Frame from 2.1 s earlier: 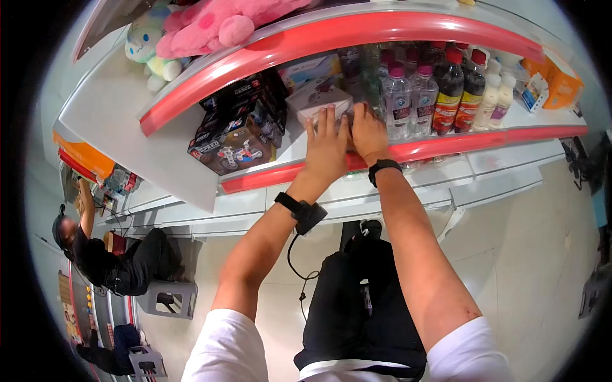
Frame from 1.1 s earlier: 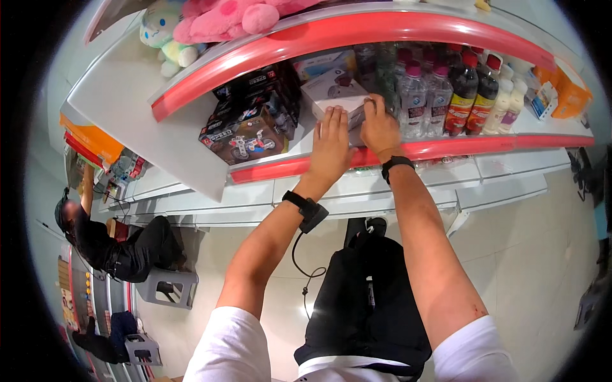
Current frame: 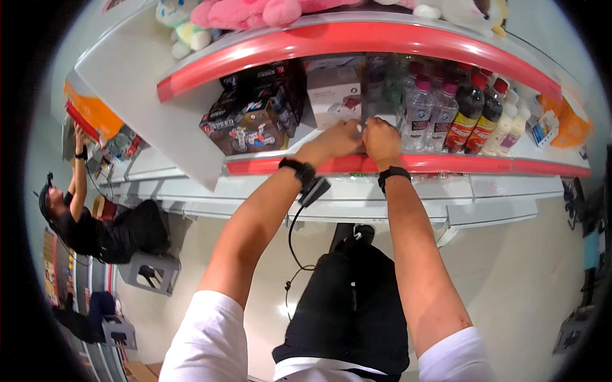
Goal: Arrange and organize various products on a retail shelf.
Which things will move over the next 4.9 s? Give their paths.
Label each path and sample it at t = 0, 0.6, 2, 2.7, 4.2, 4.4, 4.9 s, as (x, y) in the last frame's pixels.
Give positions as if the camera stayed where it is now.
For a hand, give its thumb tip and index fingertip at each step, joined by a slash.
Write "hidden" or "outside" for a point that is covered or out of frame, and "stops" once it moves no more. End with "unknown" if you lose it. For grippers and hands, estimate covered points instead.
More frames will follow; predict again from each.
white box with pink device picture: (336, 99) (332, 92) (322, 88) (323, 85) (314, 89) stops
left hand: (359, 141)/(360, 122) (362, 120)/(361, 116) (346, 126)/(327, 116) (349, 131)/(346, 116) (346, 116)/(338, 109) stops

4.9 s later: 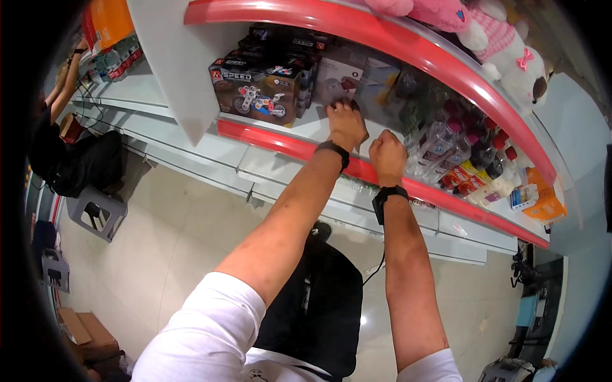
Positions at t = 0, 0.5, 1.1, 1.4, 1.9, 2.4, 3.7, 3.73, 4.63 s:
left hand: (359, 120)/(351, 109) (358, 121)/(351, 110) (267, 151)/(272, 146) (151, 90)/(165, 86) (202, 83)/(202, 83) (197, 87)/(200, 88) (251, 121)/(259, 120) (256, 122)/(264, 121) (271, 122)/(275, 123)
right hand: (380, 139)/(382, 139) (380, 139)/(382, 139) (379, 140)/(382, 140) (378, 140)/(381, 140) (380, 146)/(383, 147) (376, 143)/(378, 145) (366, 135)/(366, 131) (365, 132)/(365, 128) (365, 140)/(367, 140)

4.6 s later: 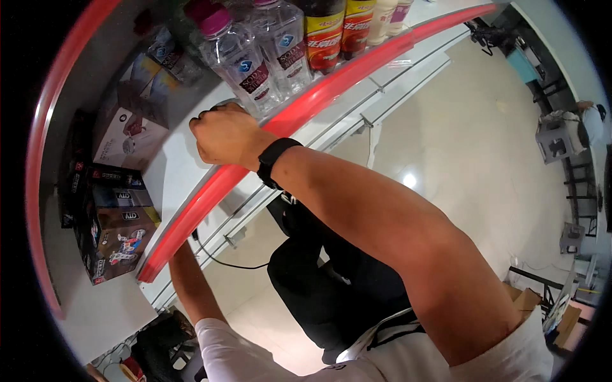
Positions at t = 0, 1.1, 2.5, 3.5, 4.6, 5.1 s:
white box with blue bottle picture: hidden (189, 247) (154, 163) (154, 106) (149, 93) (152, 89)
left hand: (162, 203)/(166, 197) (202, 239)/(175, 238) (137, 154)/(132, 119) (155, 102)/(146, 72) (155, 86)/(140, 70) (155, 80)/(141, 62)
right hand: (204, 139)/(206, 133) (205, 135)/(207, 127) (204, 125)/(205, 119) (209, 126)/(211, 116) (208, 126)/(209, 117) (206, 126)/(207, 119)

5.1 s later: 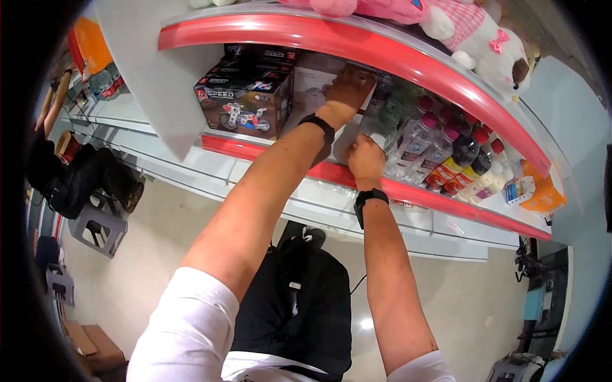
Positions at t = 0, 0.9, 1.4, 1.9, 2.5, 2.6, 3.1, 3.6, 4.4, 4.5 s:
pink Spider-Man box: hidden hidden hidden hidden hidden hidden (272, 193) (326, 125) (304, 111) (306, 109)
left hand: (362, 90)/(369, 74) (263, 360)/outside (258, 254)/(260, 242) (283, 147)/(273, 133) (277, 160)/(275, 145) (277, 176)/(277, 159) (271, 216)/(271, 183) (323, 135)/(327, 105) (302, 118)/(320, 102) (304, 116)/(321, 102)
right hand: (353, 144)/(357, 142) (366, 137)/(369, 138) (382, 134)/(386, 135) (381, 144)/(382, 148) (370, 154)/(370, 157) (370, 152)/(371, 156) (367, 150)/(372, 147) (376, 245)/(377, 237) (355, 232)/(355, 223) (345, 206)/(345, 195)

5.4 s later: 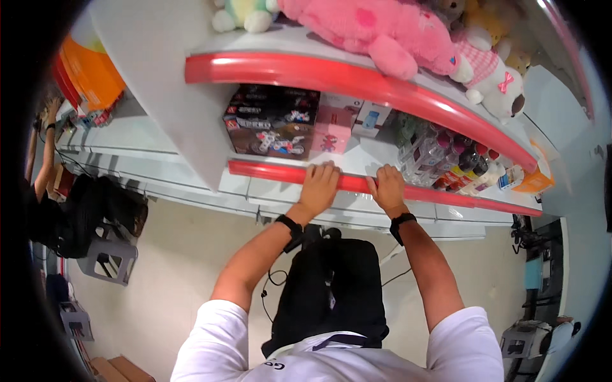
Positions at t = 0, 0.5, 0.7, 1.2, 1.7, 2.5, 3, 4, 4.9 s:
clear water bottle with purple cap: (425, 156) (425, 156) (425, 156) (425, 156) (425, 156) (416, 153) (394, 125) (401, 132) (401, 132)
left hand: (333, 183)/(336, 166) (324, 177)/(326, 157) (323, 175)/(326, 155) (321, 178)/(321, 156) (329, 180)/(328, 161) (331, 178)/(332, 164) stops
right hand: (368, 176)/(378, 172) (362, 171)/(372, 169) (364, 173)/(372, 170) (366, 185)/(371, 175) (373, 185)/(377, 168) (423, 132)/(426, 123) (405, 88)/(406, 77) (432, 114)/(430, 106) (432, 112)/(432, 99)

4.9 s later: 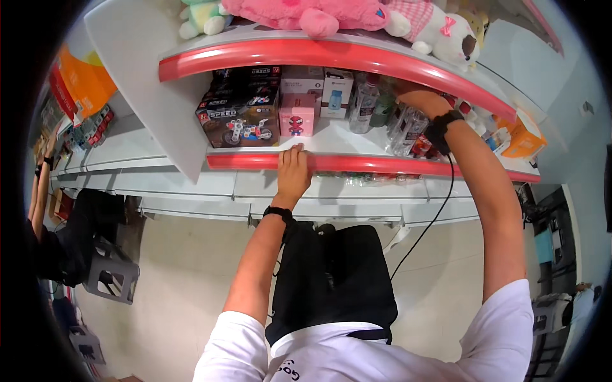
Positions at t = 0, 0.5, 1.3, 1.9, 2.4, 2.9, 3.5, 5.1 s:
clear water bottle with purple cap: (409, 132) (404, 127) (377, 113) (377, 112) (381, 113) stops
left hand: (308, 167)/(307, 150) (306, 167)/(303, 149) (308, 168)/(299, 148) (357, 138)/(343, 113) (351, 133)/(343, 119) (353, 129)/(344, 118) (355, 131)/(345, 117) (357, 132)/(345, 117)
right hand: (391, 81)/(389, 70) (410, 108)/(410, 98) (381, 109)/(383, 100) (364, 149)/(370, 147) (365, 151)/(371, 144) (366, 150)/(372, 137) stops

